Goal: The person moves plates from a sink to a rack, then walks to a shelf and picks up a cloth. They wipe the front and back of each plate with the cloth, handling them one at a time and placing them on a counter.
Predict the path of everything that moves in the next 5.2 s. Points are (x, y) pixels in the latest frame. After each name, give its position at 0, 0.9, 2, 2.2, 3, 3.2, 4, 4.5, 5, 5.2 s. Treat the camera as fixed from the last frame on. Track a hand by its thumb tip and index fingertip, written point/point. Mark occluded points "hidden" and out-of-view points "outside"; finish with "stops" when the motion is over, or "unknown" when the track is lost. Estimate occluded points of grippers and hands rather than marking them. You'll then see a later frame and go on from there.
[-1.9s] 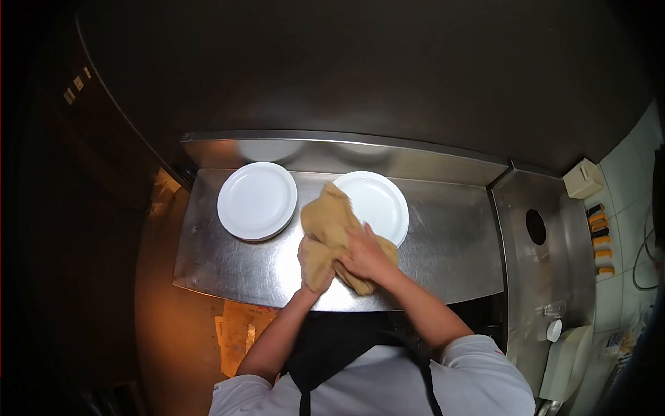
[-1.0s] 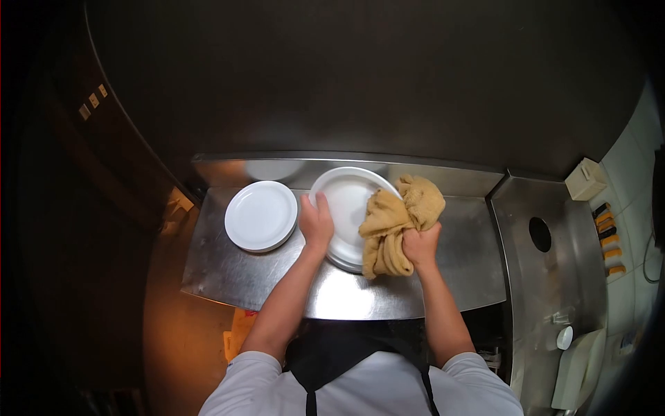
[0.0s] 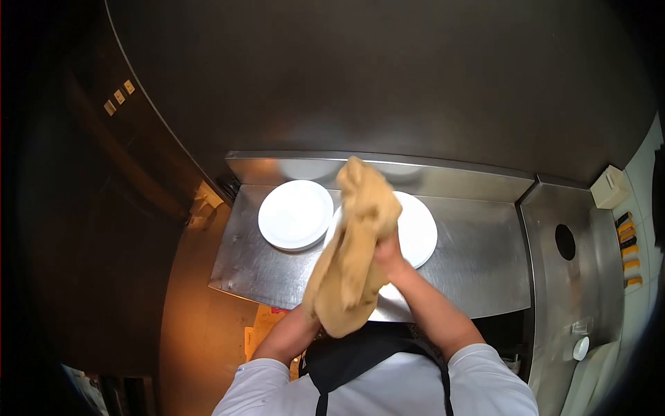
tan cloth: (355, 244) (342, 259) (356, 235) (374, 283) (401, 216) (355, 232) (434, 229) (429, 237) (371, 228) (412, 237)
white round plate: (341, 246) (314, 256) (327, 274) (329, 241) (342, 238) (349, 269) (278, 232) (296, 214) stops
left hand: (349, 236)/(371, 245) (341, 243)/(360, 248) (344, 244)/(360, 253) (321, 213)/(328, 220) (310, 251)/(307, 229) (319, 271)/(322, 250) (262, 247)/(253, 241) (276, 232)/(259, 233) (391, 277)/(360, 248) (385, 274)/(359, 245)
right hand: (349, 238)/(353, 215) (337, 308)/(334, 281) (341, 283)/(341, 244) (356, 309)/(358, 274) (393, 227)/(391, 205) (358, 240)/(344, 226) (430, 238)/(438, 221) (423, 243)/(431, 228) (360, 251)/(361, 228) (405, 256)/(402, 239)

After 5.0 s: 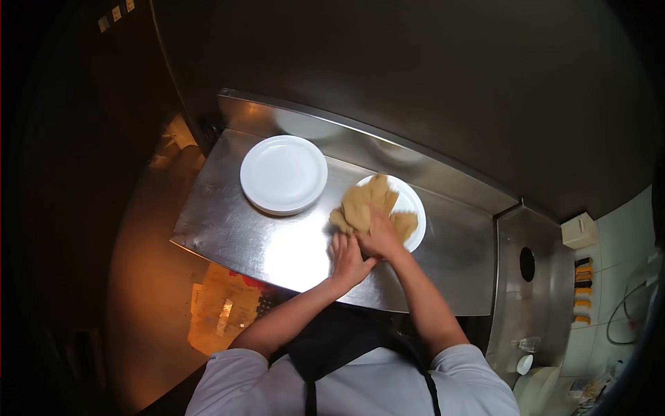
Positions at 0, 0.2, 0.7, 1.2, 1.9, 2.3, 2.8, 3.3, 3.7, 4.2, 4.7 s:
tan cloth: (371, 208) (406, 226) (386, 235) (409, 211) (363, 225) (386, 219) (410, 219) (415, 229) (445, 226) (402, 245) (380, 208)
white round plate: (389, 214) (389, 214) (389, 214) (389, 214) (389, 214) (389, 214) (389, 214) (373, 221) (391, 212) (339, 226) (308, 228)
left hand: (376, 261)/(349, 226) (372, 257)/(351, 222) (365, 264)/(358, 233) (361, 252)/(361, 230) (358, 292)/(367, 267) (356, 303)/(365, 276) (343, 237)/(332, 224) (351, 197)/(337, 187) (369, 167)/(359, 174) (342, 198)/(357, 212) (325, 209)/(343, 222)
right hand: (355, 230)/(359, 206) (395, 243)/(395, 225) (378, 258)/(373, 235) (393, 223)/(402, 205) (353, 253)/(356, 230) (377, 222)/(381, 203) (407, 232)/(403, 213) (403, 228)/(412, 213) (437, 240)/(449, 217) (392, 278)/(404, 228) (368, 238)/(376, 195)

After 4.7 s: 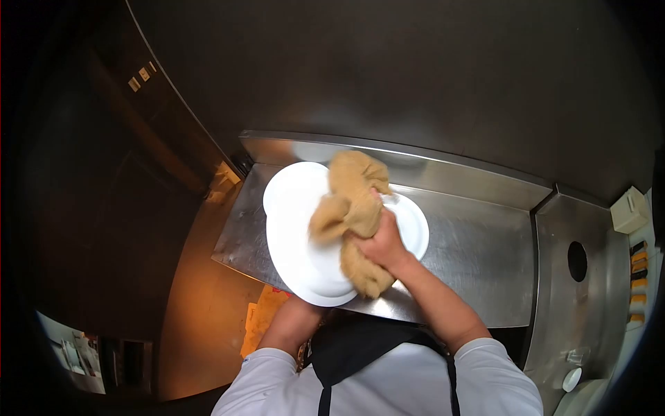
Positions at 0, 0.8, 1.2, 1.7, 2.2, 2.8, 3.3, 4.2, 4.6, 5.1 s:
tan cloth: (355, 215) (394, 234) (412, 208) (400, 188) (407, 146) (418, 203) (408, 193) (407, 222) (365, 221) (391, 256)
white round plate: (314, 241) (345, 214) (384, 167) (348, 223) (302, 212) (286, 206) (301, 196) stops
left hand: (325, 223)/(345, 234) (319, 171)/(319, 185) (351, 190)/(329, 162) (325, 226)/(328, 207) (275, 224)/(273, 214) (269, 219)/(262, 214) (284, 211)/(259, 217) (378, 278)/(357, 245) (372, 272)/(364, 253) (373, 272)/(363, 254)
right hand: (344, 244)/(351, 204) (366, 265)/(373, 231) (417, 189)/(422, 181) (395, 196)/(385, 176) (397, 151)/(412, 128) (407, 198)/(419, 183) (396, 186)/(414, 177) (394, 225)/(397, 207) (361, 228)/(359, 209) (384, 256)/(390, 244)

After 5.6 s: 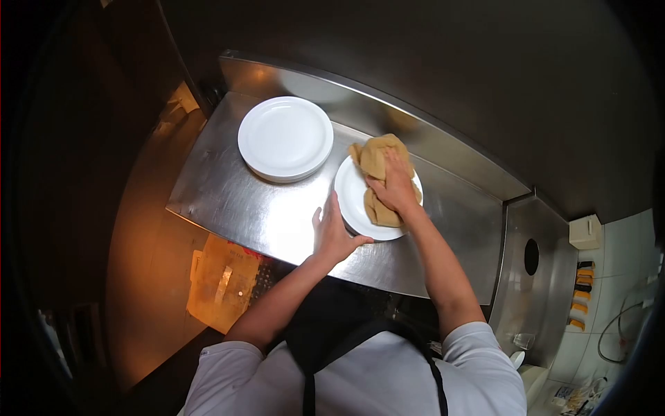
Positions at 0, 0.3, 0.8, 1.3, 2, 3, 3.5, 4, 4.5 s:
tan cloth: (384, 175) (357, 207) (421, 207) (453, 226) (390, 210) (385, 225) (440, 203) (451, 180) (485, 174)
white round plate: (378, 194) (378, 194) (376, 191) (391, 183) (315, 205) (334, 219) (401, 146) (366, 200) (296, 162)
left hand: (369, 241)/(330, 192) (359, 235)/(337, 195) (364, 181)/(335, 166) (364, 142)/(354, 149) (344, 185)/(361, 198) (343, 164)/(351, 172) (419, 183)/(366, 73) (350, 211)/(357, 184) (263, 169)/(252, 153)
right hand: (369, 181)/(381, 151) (347, 221)/(345, 192) (412, 201)/(427, 189) (446, 227)/(451, 210) (367, 221)/(384, 186) (373, 244)/(366, 223) (447, 180)/(443, 174) (430, 191)/(442, 160) (465, 176)/(484, 158)

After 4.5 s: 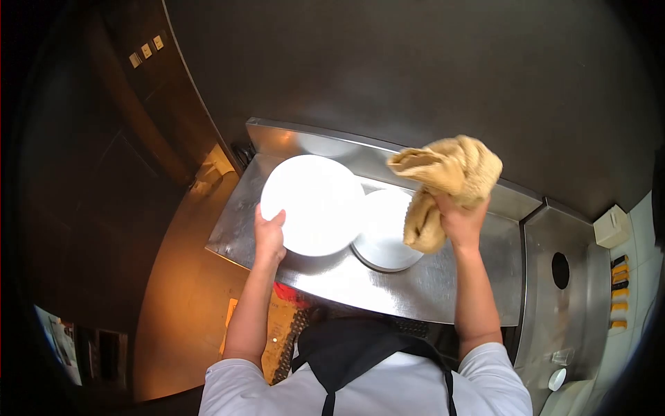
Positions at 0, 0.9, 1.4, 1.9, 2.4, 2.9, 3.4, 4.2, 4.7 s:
tan cloth: (449, 182) (439, 220) (372, 223) (368, 221) (371, 235) (384, 223) (407, 238) (366, 269) (358, 262)
white round plate: (313, 205) (306, 187) stops
left hand: (285, 211)/(276, 198) (288, 205)/(266, 204) (377, 270)/(358, 238) (375, 264)/(364, 240) (370, 277)/(371, 262) (361, 287)/(365, 276) (360, 286)/(365, 277) (367, 285)/(336, 251) (368, 287)/(337, 253)
right hand: (430, 187)/(446, 169) (429, 213)/(437, 205) (361, 236)/(369, 211) (359, 235)/(352, 213) (367, 248)/(356, 228) (376, 229)/(373, 212) (401, 247)/(398, 231) (365, 285)/(356, 264) (357, 270)/(351, 258)

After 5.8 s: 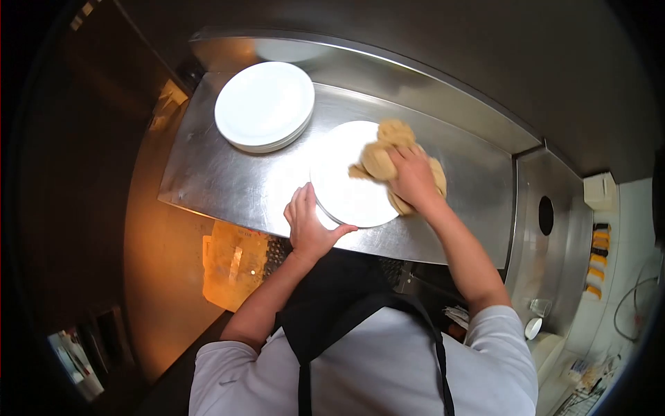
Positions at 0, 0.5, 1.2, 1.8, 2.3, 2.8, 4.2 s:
tan cloth: (398, 164) (409, 173) (457, 172) (384, 160) (365, 207) (376, 202) (460, 109)
white round plate: (362, 174) (362, 174) (370, 172) (298, 189) (292, 160) (306, 180) (319, 147)
left hand: (353, 229)/(308, 185) (322, 177)/(304, 152) (373, 118)/(368, 129) (320, 157)/(344, 172) (314, 147)/(339, 163) (317, 141)/(337, 155) (278, 143)/(271, 129)
right hand: (392, 170)/(387, 152) (398, 182)/(405, 160) (442, 186)/(442, 160) (350, 190)/(374, 136) (340, 223)/(354, 192) (352, 231)/(360, 181) (460, 110)/(467, 83)

